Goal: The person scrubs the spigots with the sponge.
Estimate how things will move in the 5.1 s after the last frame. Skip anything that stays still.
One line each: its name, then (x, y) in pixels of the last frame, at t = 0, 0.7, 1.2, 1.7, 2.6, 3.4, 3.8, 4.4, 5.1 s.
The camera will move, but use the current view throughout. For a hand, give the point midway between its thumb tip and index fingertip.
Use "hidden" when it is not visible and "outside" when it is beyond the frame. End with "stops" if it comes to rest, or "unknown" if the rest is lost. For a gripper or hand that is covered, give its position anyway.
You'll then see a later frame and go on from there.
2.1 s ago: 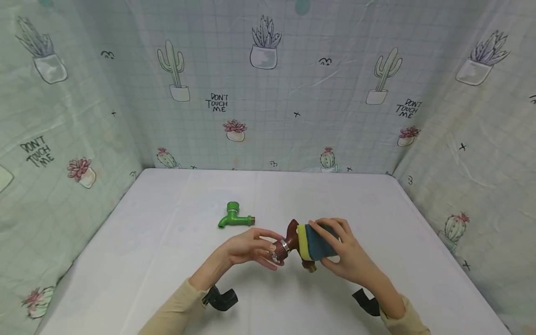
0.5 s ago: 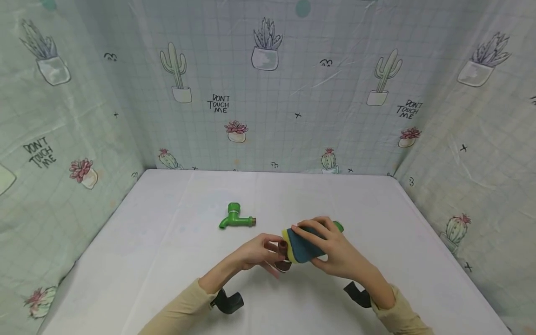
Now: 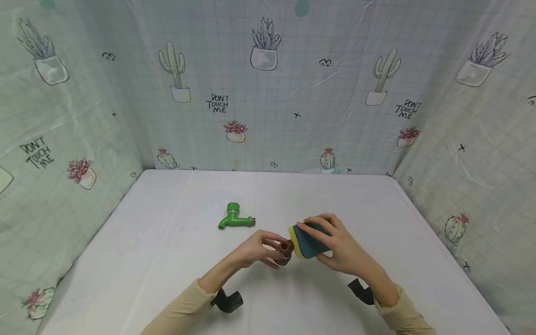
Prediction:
brown spigot: (286, 249) (286, 249) (281, 253) (284, 246) (278, 226) (280, 233) (283, 239) (282, 234) (279, 225)
yellow and blue sponge: (309, 239) (315, 237) (300, 246) (313, 234) (320, 223) (307, 234) (308, 237) (315, 236) (318, 229)
left hand: (284, 252) (280, 255) (281, 253) (279, 250) (278, 233) (281, 232) (281, 231) (274, 228) (266, 222)
right hand: (306, 241) (311, 238) (297, 246) (308, 235) (316, 226) (302, 238) (302, 241) (308, 238) (313, 231)

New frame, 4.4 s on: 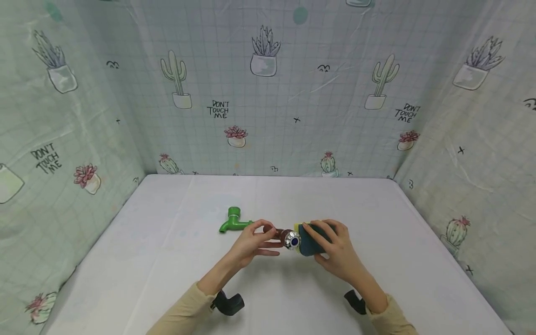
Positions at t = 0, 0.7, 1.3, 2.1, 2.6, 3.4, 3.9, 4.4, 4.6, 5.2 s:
brown spigot: (282, 236) (279, 228) (277, 224) (279, 222) (277, 230) (275, 242) (277, 243) (282, 248) (284, 251) (282, 236)
yellow and blue sponge: (315, 238) (317, 232) (304, 236) (305, 234) (306, 235) (304, 241) (305, 238) stops
left hand: (274, 231) (266, 225) (272, 229) (273, 228) (270, 239) (277, 230) (278, 234) (282, 244) (283, 247) (281, 236)
right hand: (307, 241) (313, 234) (298, 238) (298, 235) (299, 237) (296, 245) (298, 240) stops

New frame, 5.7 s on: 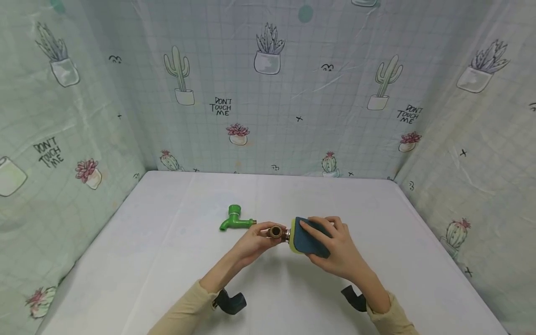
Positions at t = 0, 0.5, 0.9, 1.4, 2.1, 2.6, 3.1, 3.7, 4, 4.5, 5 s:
brown spigot: (278, 234) (280, 236) (280, 235) (280, 232) (278, 236) (279, 237) (281, 242) (284, 244) (283, 239) (281, 239) (281, 242)
yellow and blue sponge: (310, 237) (311, 237) (313, 240) (312, 237) (313, 229) (314, 228) (305, 230) (305, 222) (308, 223) (309, 230) (311, 226)
right hand: (303, 241) (304, 240) (305, 244) (306, 242) (307, 231) (306, 232) (299, 236) (299, 226) (299, 227) (302, 233) (305, 227)

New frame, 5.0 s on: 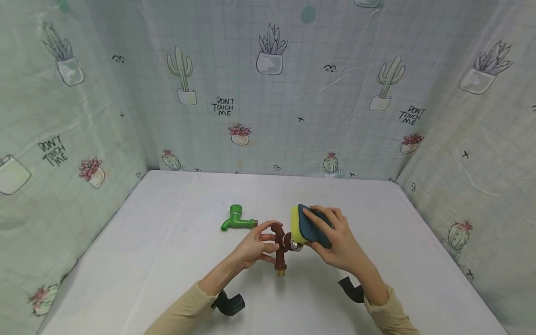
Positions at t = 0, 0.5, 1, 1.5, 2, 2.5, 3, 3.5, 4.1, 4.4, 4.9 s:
brown spigot: (281, 242) (274, 240) (254, 239) (234, 247) stops
yellow and blue sponge: (312, 226) (325, 222) (335, 237) (337, 245) (341, 245) (340, 245) (341, 244) (346, 241) (359, 242) (371, 240) (382, 240)
left hand: (280, 236) (271, 236) (247, 237) (226, 244) (226, 240) (220, 241) (218, 243) (212, 240) (262, 233) (290, 229) (330, 229)
right hand: (306, 227) (318, 224) (330, 239) (333, 247) (336, 247) (335, 247) (336, 247) (342, 243) (357, 242) (367, 241) (378, 240)

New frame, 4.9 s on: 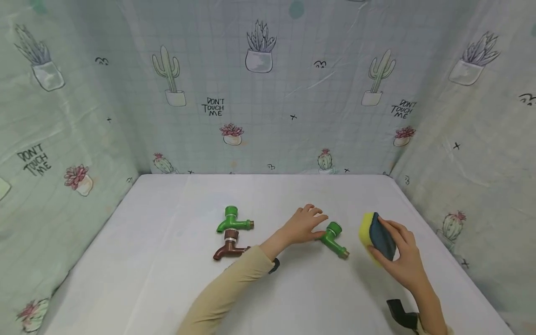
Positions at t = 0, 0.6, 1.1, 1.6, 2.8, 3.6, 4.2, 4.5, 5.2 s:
yellow and blue sponge: (378, 235) (381, 236) (380, 236) (368, 236) (335, 227) (334, 227) (315, 234) (312, 242) (320, 230)
green spigot: (330, 239) (332, 241) (330, 241) (308, 219) (308, 220) (303, 242) (292, 243) stops
left hand: (326, 227) (333, 238) (331, 235) (311, 215) (291, 212) (292, 226) (285, 223) stops
right hand: (374, 236) (378, 236) (376, 236) (364, 237) (330, 229) (326, 229) (304, 240) (301, 252) (311, 239)

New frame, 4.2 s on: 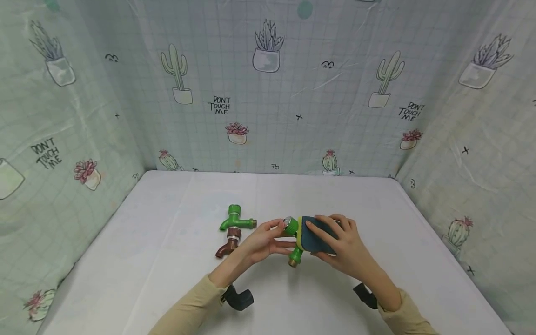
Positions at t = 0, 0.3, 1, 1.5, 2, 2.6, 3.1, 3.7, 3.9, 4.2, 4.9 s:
yellow and blue sponge: (318, 234) (315, 242) (324, 231) (323, 231) (309, 247) (313, 234) (313, 232) (307, 247) (313, 239) (326, 229) (327, 230)
green spigot: (296, 242) (293, 242) (301, 241) (298, 240) (288, 241) (294, 248) (294, 248) (289, 251) (292, 249) (297, 239) (297, 244)
left hand: (288, 223) (288, 224) (289, 226) (286, 226) (283, 227) (285, 231) (284, 231) (286, 230) (285, 229) (282, 227) (283, 235)
right hand: (307, 241) (304, 253) (314, 239) (312, 240) (301, 258) (303, 243) (302, 241) (298, 257) (303, 250) (315, 239) (317, 241)

